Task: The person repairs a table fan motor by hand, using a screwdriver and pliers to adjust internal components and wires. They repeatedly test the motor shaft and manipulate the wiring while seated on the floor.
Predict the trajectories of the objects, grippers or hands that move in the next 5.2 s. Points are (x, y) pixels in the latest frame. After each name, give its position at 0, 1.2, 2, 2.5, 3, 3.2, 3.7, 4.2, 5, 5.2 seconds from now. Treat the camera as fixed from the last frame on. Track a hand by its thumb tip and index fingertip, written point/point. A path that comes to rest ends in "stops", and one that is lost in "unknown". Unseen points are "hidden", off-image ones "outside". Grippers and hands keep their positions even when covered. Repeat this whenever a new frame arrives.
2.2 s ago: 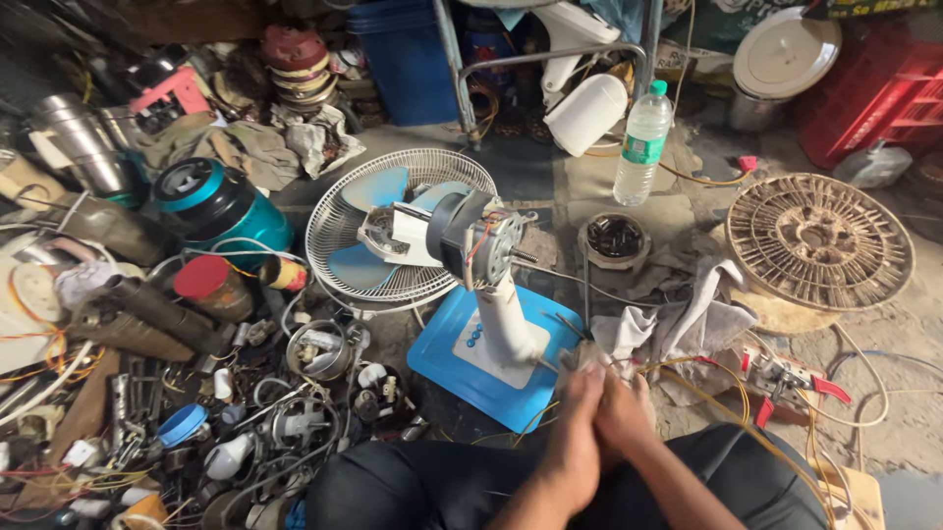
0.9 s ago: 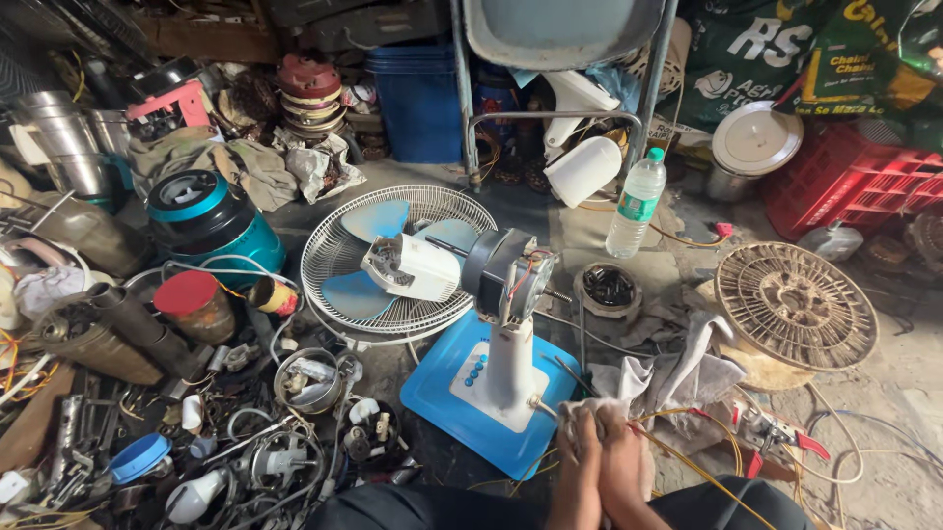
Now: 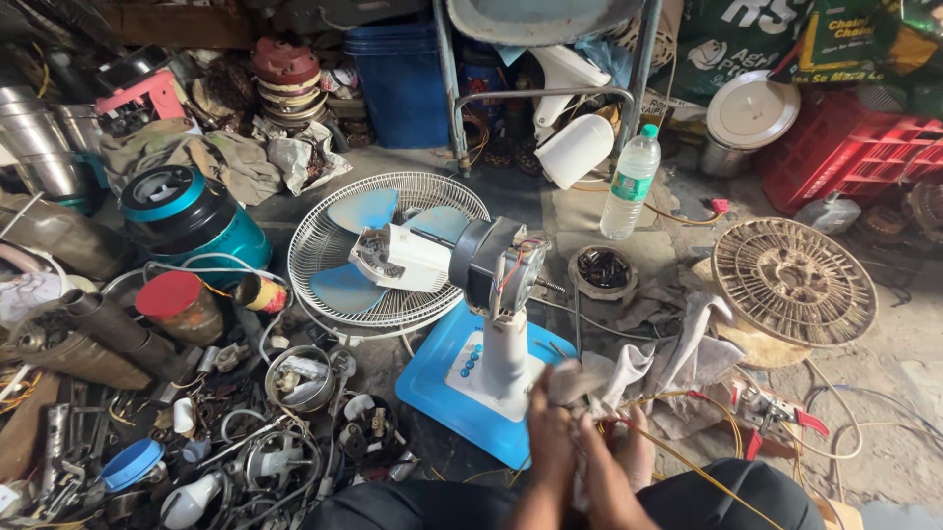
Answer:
dirty beige rag: (575, 386) (575, 455) stops
left hand: (565, 389)/(567, 372) (518, 235)/(512, 233) (506, 245)/(511, 226) (510, 251)/(506, 242) (508, 247)/(499, 240) (505, 242)/(502, 236) (517, 237)/(506, 227) (517, 229)/(510, 223) (483, 244)/(489, 231) (499, 287)/(492, 261)
right hand: (628, 394)/(587, 390) (534, 258)/(534, 253) (552, 263)/(550, 265) (548, 266)/(549, 267) (535, 245)/(544, 245) (533, 233)/(537, 240) (527, 222)/(537, 226) (536, 233)/(542, 219) (543, 300)/(548, 290) (534, 305)/(535, 294)

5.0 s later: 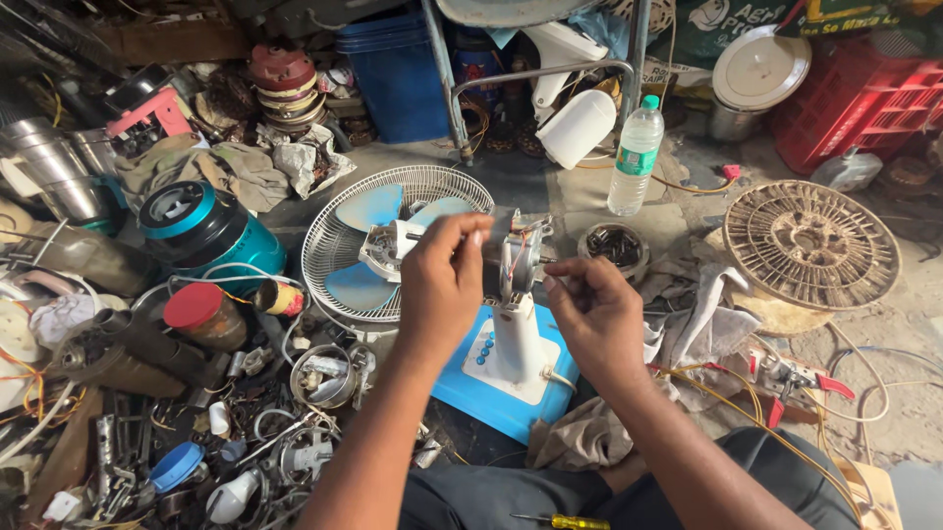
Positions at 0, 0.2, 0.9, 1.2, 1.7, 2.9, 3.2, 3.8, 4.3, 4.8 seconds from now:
table fan with exposed motor and blue base: (513, 294) (517, 288) (508, 272) (507, 273) (509, 277) (512, 286) (512, 282) (521, 293) (520, 286) (506, 295)
left hand: (484, 233)/(489, 220) (503, 275)/(494, 249) (501, 297)/(482, 267) (510, 298)/(488, 268) (508, 291)/(496, 265) (509, 313)/(500, 315) (509, 302)/(500, 298) (496, 302)/(492, 294) (510, 294)/(498, 295) (485, 369)/(475, 352)
right hand: (550, 284)/(554, 273) (541, 289)/(541, 278) (517, 303)/(518, 281) (516, 294)/(515, 281) (525, 259)/(524, 272) (526, 294)/(522, 268) (534, 307)/(526, 288) (529, 278)/(535, 275) (534, 285)/(535, 280) (845, 516)/(855, 516)

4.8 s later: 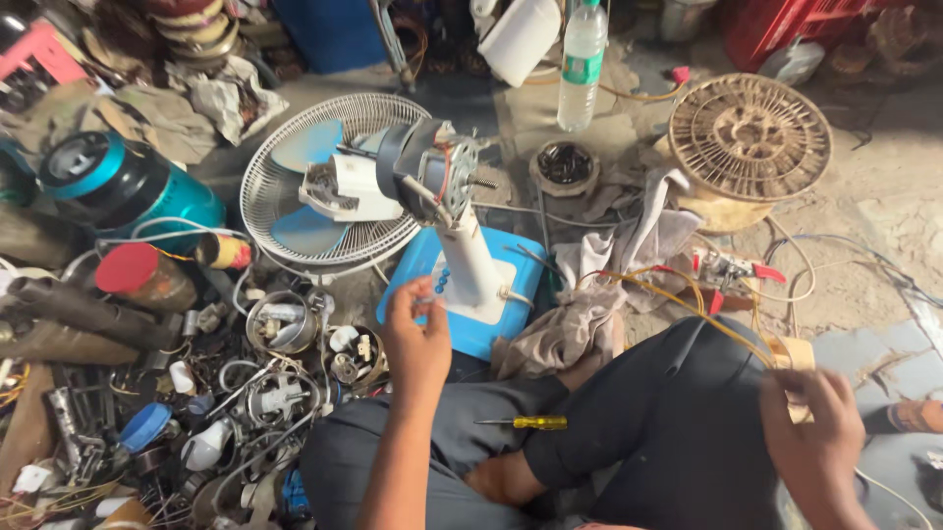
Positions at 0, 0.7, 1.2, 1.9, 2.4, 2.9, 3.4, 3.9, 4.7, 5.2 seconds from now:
table fan with exposed motor and blue base: (451, 213) (455, 208) (457, 210) (455, 204) (448, 202) (461, 202) (456, 197) (458, 196) (452, 203) (438, 221)
left hand: (437, 290)/(426, 274) (441, 211)/(427, 203) (447, 219)/(430, 205) (459, 231)/(449, 222) (437, 239)/(438, 216) (444, 226)/(441, 100) (432, 196)/(427, 93) (450, 208)/(440, 179) (457, 245)/(450, 208) (387, 261)/(381, 218)
right hand: (770, 378)/(778, 377) (482, 251)/(481, 211) (462, 219)/(471, 213) (475, 221)/(472, 224) (466, 220)/(479, 215) (473, 203)/(457, 216) (519, 171)/(485, 193) (530, 178)/(503, 202) (483, 243)/(480, 226) outside

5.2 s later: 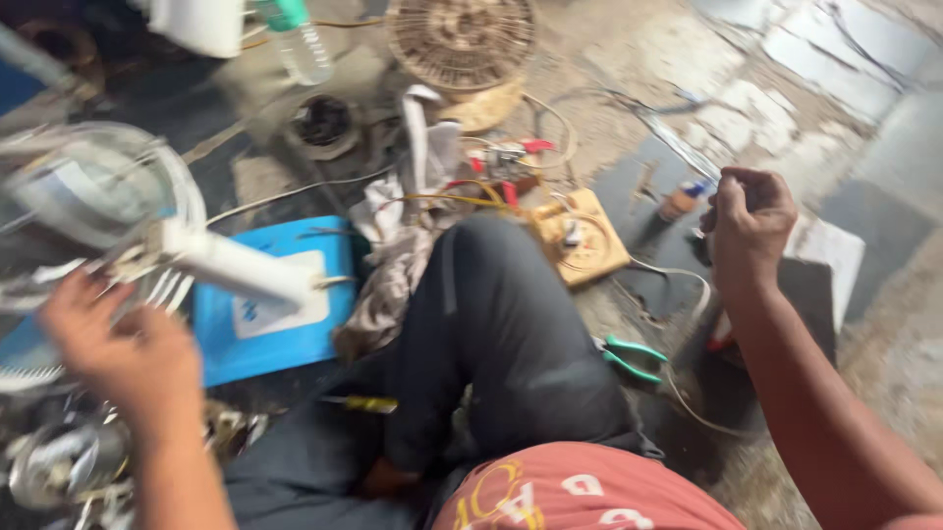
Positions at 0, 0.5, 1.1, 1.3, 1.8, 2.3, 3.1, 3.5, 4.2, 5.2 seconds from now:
table fan with exposed motor and blue base: (162, 247) (175, 234) (175, 234) (175, 234) (175, 234) (102, 196) (133, 191) (136, 187) (135, 197) (136, 196)
red-handled wire stripper pliers: (508, 162) (508, 162) (508, 162) (508, 162) (508, 162) hidden hidden hidden (156, 187) (114, 162)
left hand: (141, 319)/(92, 278) (223, 336)/(192, 320) (385, 338)/(382, 327) (406, 359)/(402, 347) (252, 309)/(243, 297) (179, 141)/(43, 127) (118, 193)/(93, 184) (119, 186)/(120, 179) (126, 201)/(117, 187) (135, 199)/(126, 182)
right hand: (716, 185)/(714, 178) (598, 371)/(591, 326) (644, 306)/(647, 293) (632, 179)/(639, 173) (477, 182)/(481, 107) (502, 167)/(506, 97) (520, 180)/(522, 131) (552, 177)/(545, 141) (235, 218)/(141, 116) (228, 189)/(93, 77)

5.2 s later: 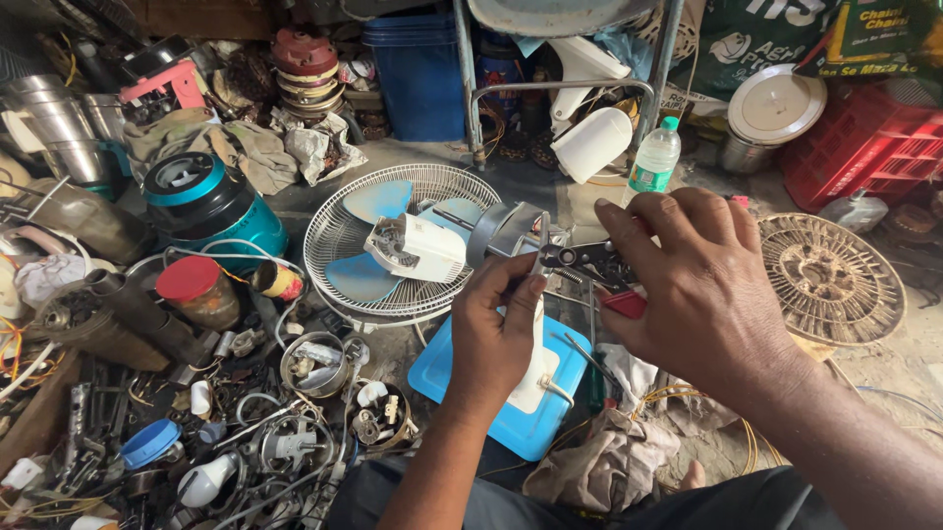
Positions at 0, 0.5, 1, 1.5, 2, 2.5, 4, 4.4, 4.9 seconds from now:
red-handled wire stripper pliers: (597, 269) (599, 269) (610, 282) (607, 283) (601, 292) (599, 294) (572, 252) (589, 258) (583, 242)
left hand: (541, 276)/(540, 261) (542, 276)/(540, 259) (550, 284)/(548, 271) (549, 286)/(546, 272) (556, 291)/(553, 276) (556, 293)/(552, 279) (498, 246)/(514, 253) (523, 248)/(527, 256) (535, 256)/(535, 251)
right hand: (606, 312)/(606, 206) (612, 312)/(608, 207) (626, 318)/(603, 221) (622, 316)/(604, 237) (623, 336)/(607, 252) (624, 329)/(607, 262) (552, 266)/(558, 259) (556, 266)/(562, 249) (548, 259)/(560, 243)

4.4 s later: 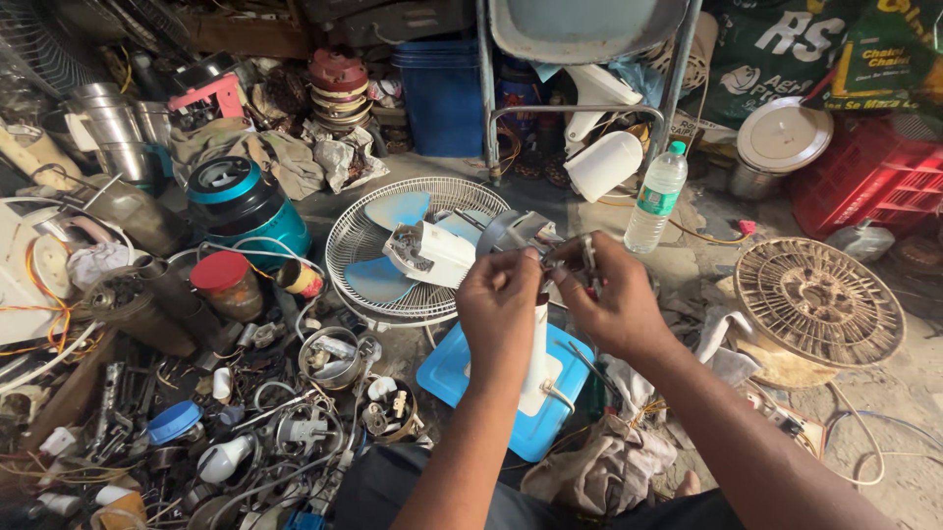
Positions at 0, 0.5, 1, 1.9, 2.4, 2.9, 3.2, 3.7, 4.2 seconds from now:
table fan with exposed motor and blue base: (533, 272) (524, 264) (522, 261) (533, 277) (525, 255) (525, 246) (530, 276) (537, 268) (537, 263)
red-handled wire stripper pliers: (588, 262) (582, 245) (585, 234) (581, 278) (584, 286) (571, 269) stops
left hand: (530, 254)/(533, 261) (540, 260)/(541, 255) (536, 264)/(544, 267) (528, 258)/(539, 263) (552, 268)/(551, 264) (534, 225)/(529, 242) (511, 222)/(516, 244) (535, 230)/(530, 255) (540, 226)/(537, 252)
right hand: (560, 271)/(566, 256) (552, 263)/(564, 250) (557, 260)/(556, 252) (563, 284)/(573, 260) (570, 292)/(574, 267) (558, 276)/(566, 269) (555, 277)/(551, 256) (556, 270)/(562, 244) (554, 265)/(571, 264)

